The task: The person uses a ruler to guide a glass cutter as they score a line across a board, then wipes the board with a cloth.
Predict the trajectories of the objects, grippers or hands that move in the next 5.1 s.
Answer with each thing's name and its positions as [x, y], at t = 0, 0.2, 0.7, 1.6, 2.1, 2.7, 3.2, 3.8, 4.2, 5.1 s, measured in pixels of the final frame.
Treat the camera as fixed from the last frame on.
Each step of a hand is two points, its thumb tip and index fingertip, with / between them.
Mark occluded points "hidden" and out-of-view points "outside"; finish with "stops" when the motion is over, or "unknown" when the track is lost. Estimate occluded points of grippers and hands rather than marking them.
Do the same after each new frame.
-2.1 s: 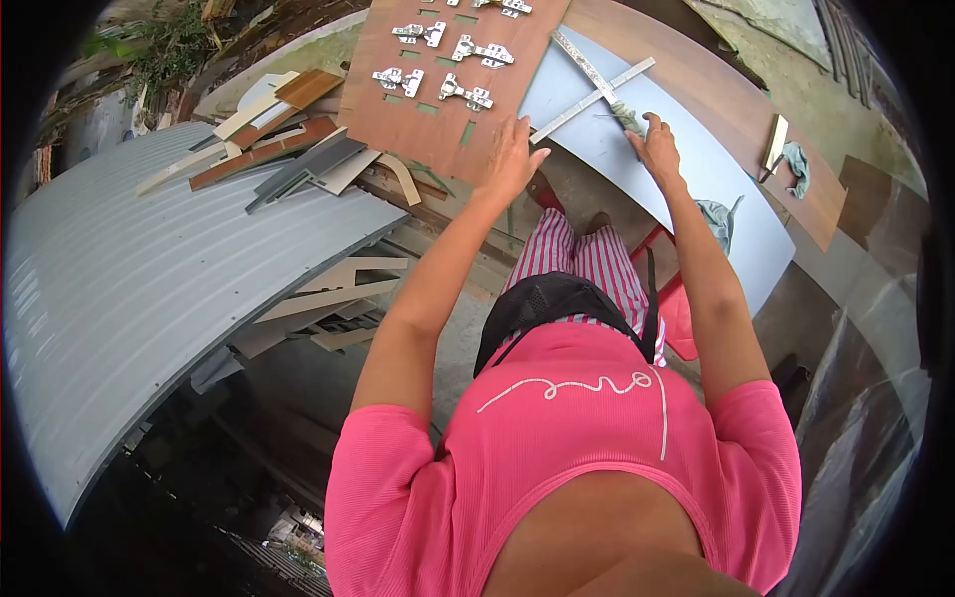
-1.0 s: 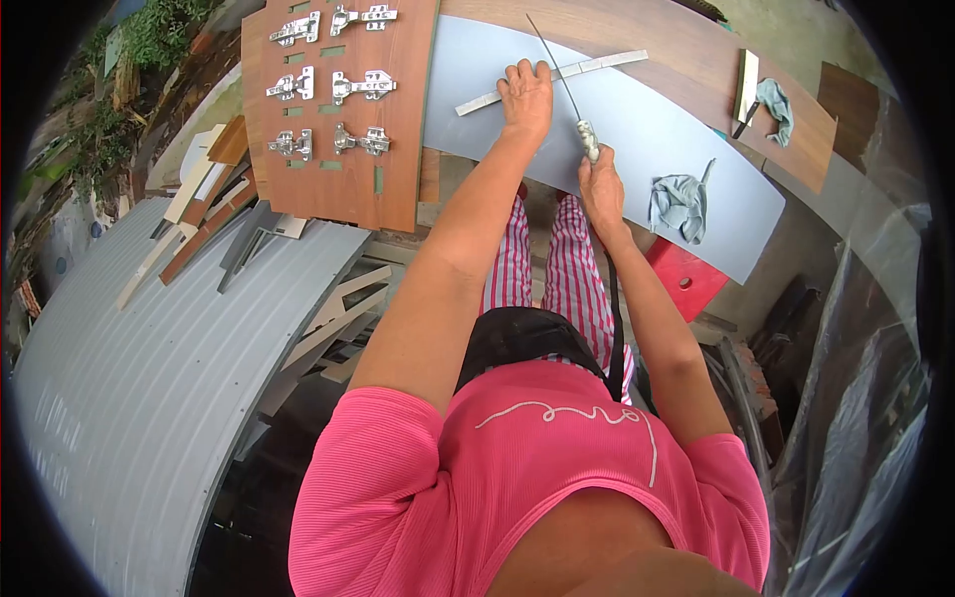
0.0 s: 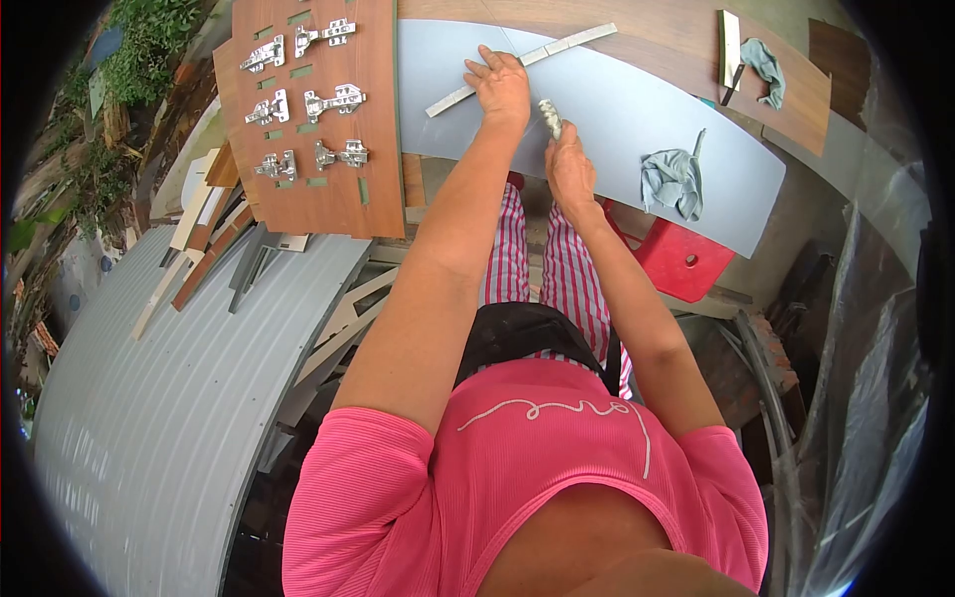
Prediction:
hand saw with cloth-wrapped handle: [537, 94] [541, 99] [557, 129] [556, 119] [573, 113] [549, 110] [550, 111] [540, 97] [547, 113] [554, 119]
right hand: [555, 143]/[568, 126] [555, 150]/[567, 139] [568, 173]/[579, 167] [571, 180]/[581, 174] [580, 176]/[590, 159] [564, 167]/[574, 156] [561, 165]/[573, 154] [553, 153]/[565, 141] [555, 158]/[567, 149] [569, 174]/[579, 166]

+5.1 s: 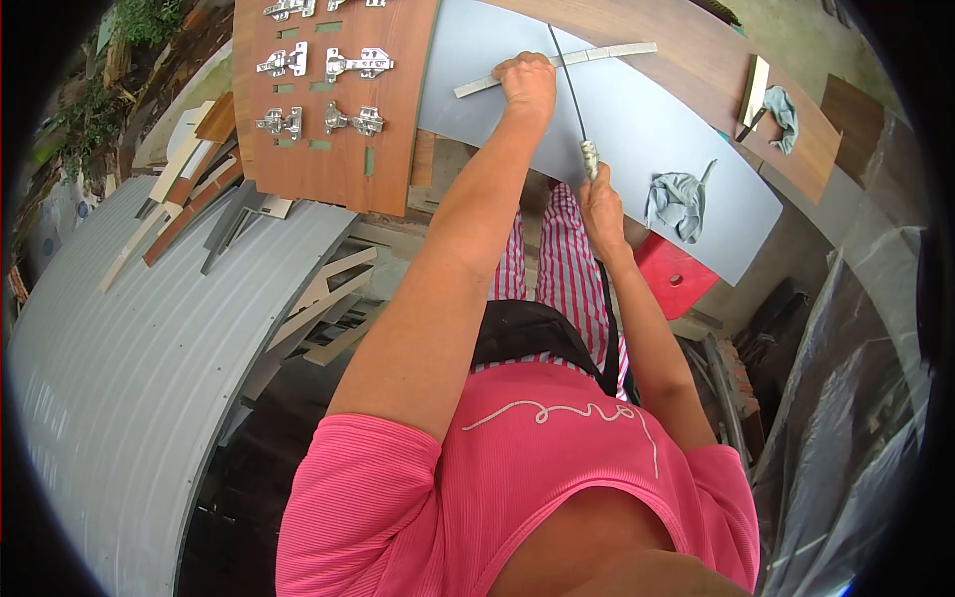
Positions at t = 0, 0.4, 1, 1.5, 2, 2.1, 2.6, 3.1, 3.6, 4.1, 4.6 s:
hand saw with cloth-wrapped handle: [580, 124] [581, 128] [567, 72] [566, 58] [573, 79] [584, 119] [582, 108] [570, 76] [565, 61] [571, 75] [587, 109]
right hand: [585, 179]/[596, 173] [583, 172]/[594, 163] [578, 123]/[586, 116] [576, 112]/[583, 105] [588, 134]/[596, 125] [595, 162]/[601, 155] [594, 155]/[601, 150] [587, 124]/[594, 116] [584, 107]/[589, 98] [595, 128]/[597, 123] [609, 161]/[610, 154]

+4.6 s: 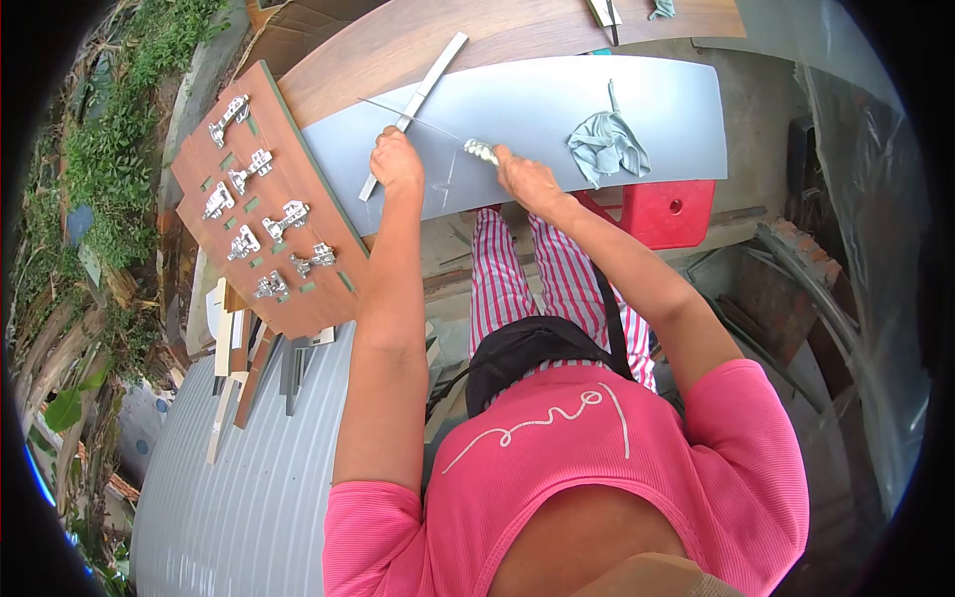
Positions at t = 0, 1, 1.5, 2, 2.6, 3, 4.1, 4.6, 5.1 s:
hand saw with cloth-wrapped handle: [455, 139] [441, 137] [398, 114] [425, 120] [436, 132] [443, 135] [397, 114] [408, 117] [440, 134]
right hand: [505, 166]/[503, 158] [482, 167]/[483, 153] [445, 138]/[446, 128] [472, 153]/[476, 138] [474, 162]/[481, 151] [477, 162]/[485, 151] [438, 134]/[444, 126] [445, 137]/[449, 130] [475, 153]/[479, 146]

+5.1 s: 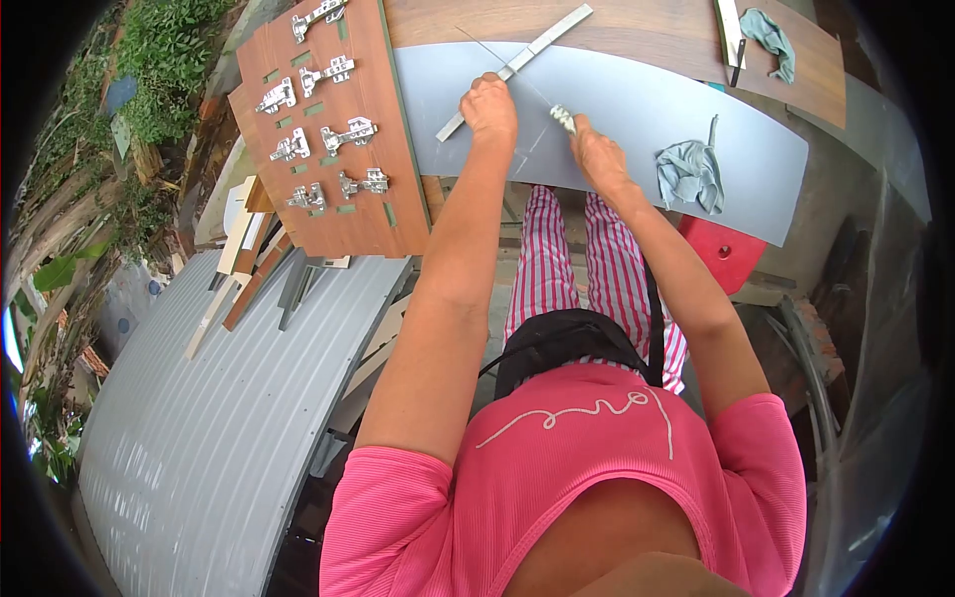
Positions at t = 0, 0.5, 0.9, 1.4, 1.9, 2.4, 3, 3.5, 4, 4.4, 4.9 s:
hand saw with cloth-wrapped handle: [543, 101] [561, 118] [552, 110] [556, 113] [543, 96] [533, 87] [529, 82] [550, 104] [555, 106] [560, 106] [545, 91]
long narrow pale strip (ruler): [510, 69] [510, 68] [509, 69] [507, 69] [504, 73] [482, 94] [482, 94] [504, 71] stops
right hand: [573, 133]/[577, 127] [583, 145]/[589, 138] [575, 144]/[580, 138] [582, 150]/[589, 145] [569, 132]/[577, 124] [556, 112]/[560, 103] [553, 111]/[560, 100] [571, 130]/[576, 123] [581, 140]/[586, 133] [585, 135]/[590, 126] [575, 124]/[581, 114]

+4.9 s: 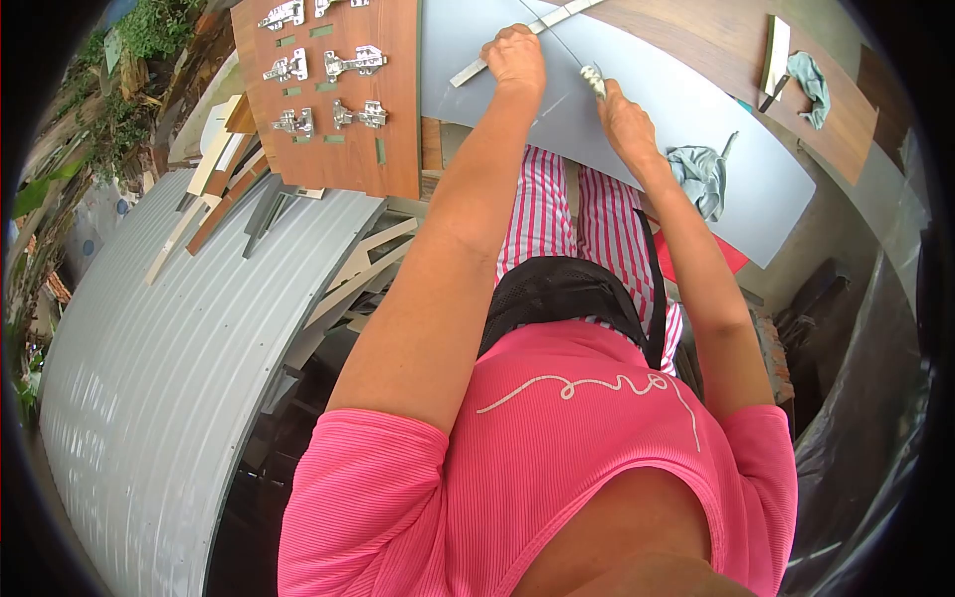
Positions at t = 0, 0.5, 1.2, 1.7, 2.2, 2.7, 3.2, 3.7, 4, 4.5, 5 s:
hand saw with cloth-wrapped handle: [577, 61] [547, 28] [583, 74] [575, 61] [560, 39] [547, 24] [545, 22] [561, 42] [551, 31] [545, 24] [551, 31]
right hand: [600, 101]/[608, 93] [571, 64]/[579, 56] [597, 109]/[605, 97] [594, 100]/[602, 91] [579, 76]/[587, 66] [574, 70]/[583, 60] [568, 64]/[577, 53] [580, 76]/[589, 66] [578, 71]/[586, 64] [570, 64]/[579, 55] [574, 73]/[582, 63]

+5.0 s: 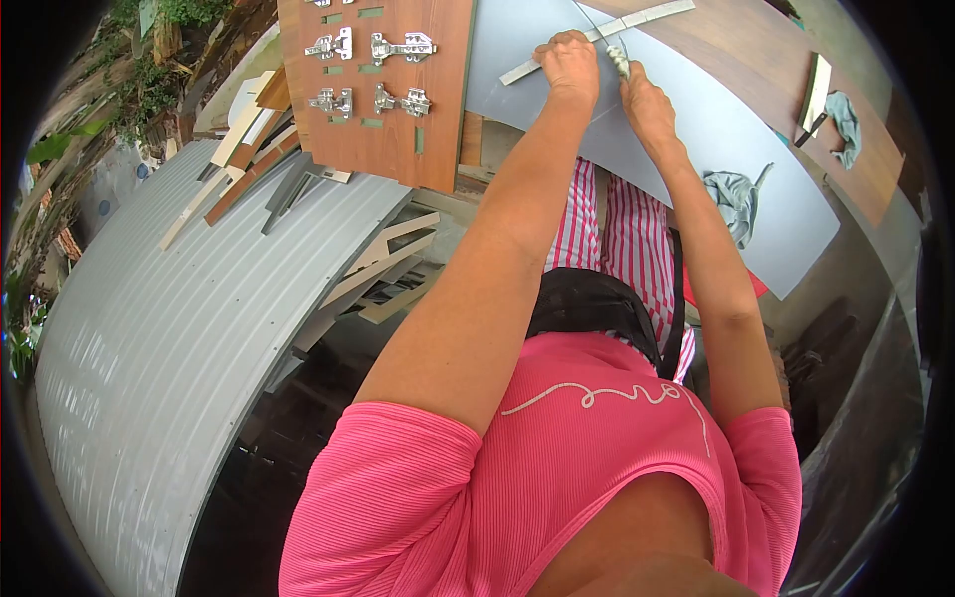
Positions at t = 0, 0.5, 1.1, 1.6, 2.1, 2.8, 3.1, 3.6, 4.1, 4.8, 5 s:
hand saw with cloth-wrapped handle: [606, 42] [621, 67] [636, 96] [626, 71] [615, 54] [643, 109] [619, 58] [639, 93] [646, 108] [606, 38] [642, 107]
right hand: [625, 86]/[633, 77] [635, 109]/[645, 100] [647, 139]/[656, 130] [637, 112]/[648, 103] [629, 94]/[639, 84] [658, 143]/[666, 138] [640, 103]/[646, 95] [656, 132]/[663, 126] [657, 143]/[666, 135] [626, 84]/[636, 78] [653, 143]/[663, 135]

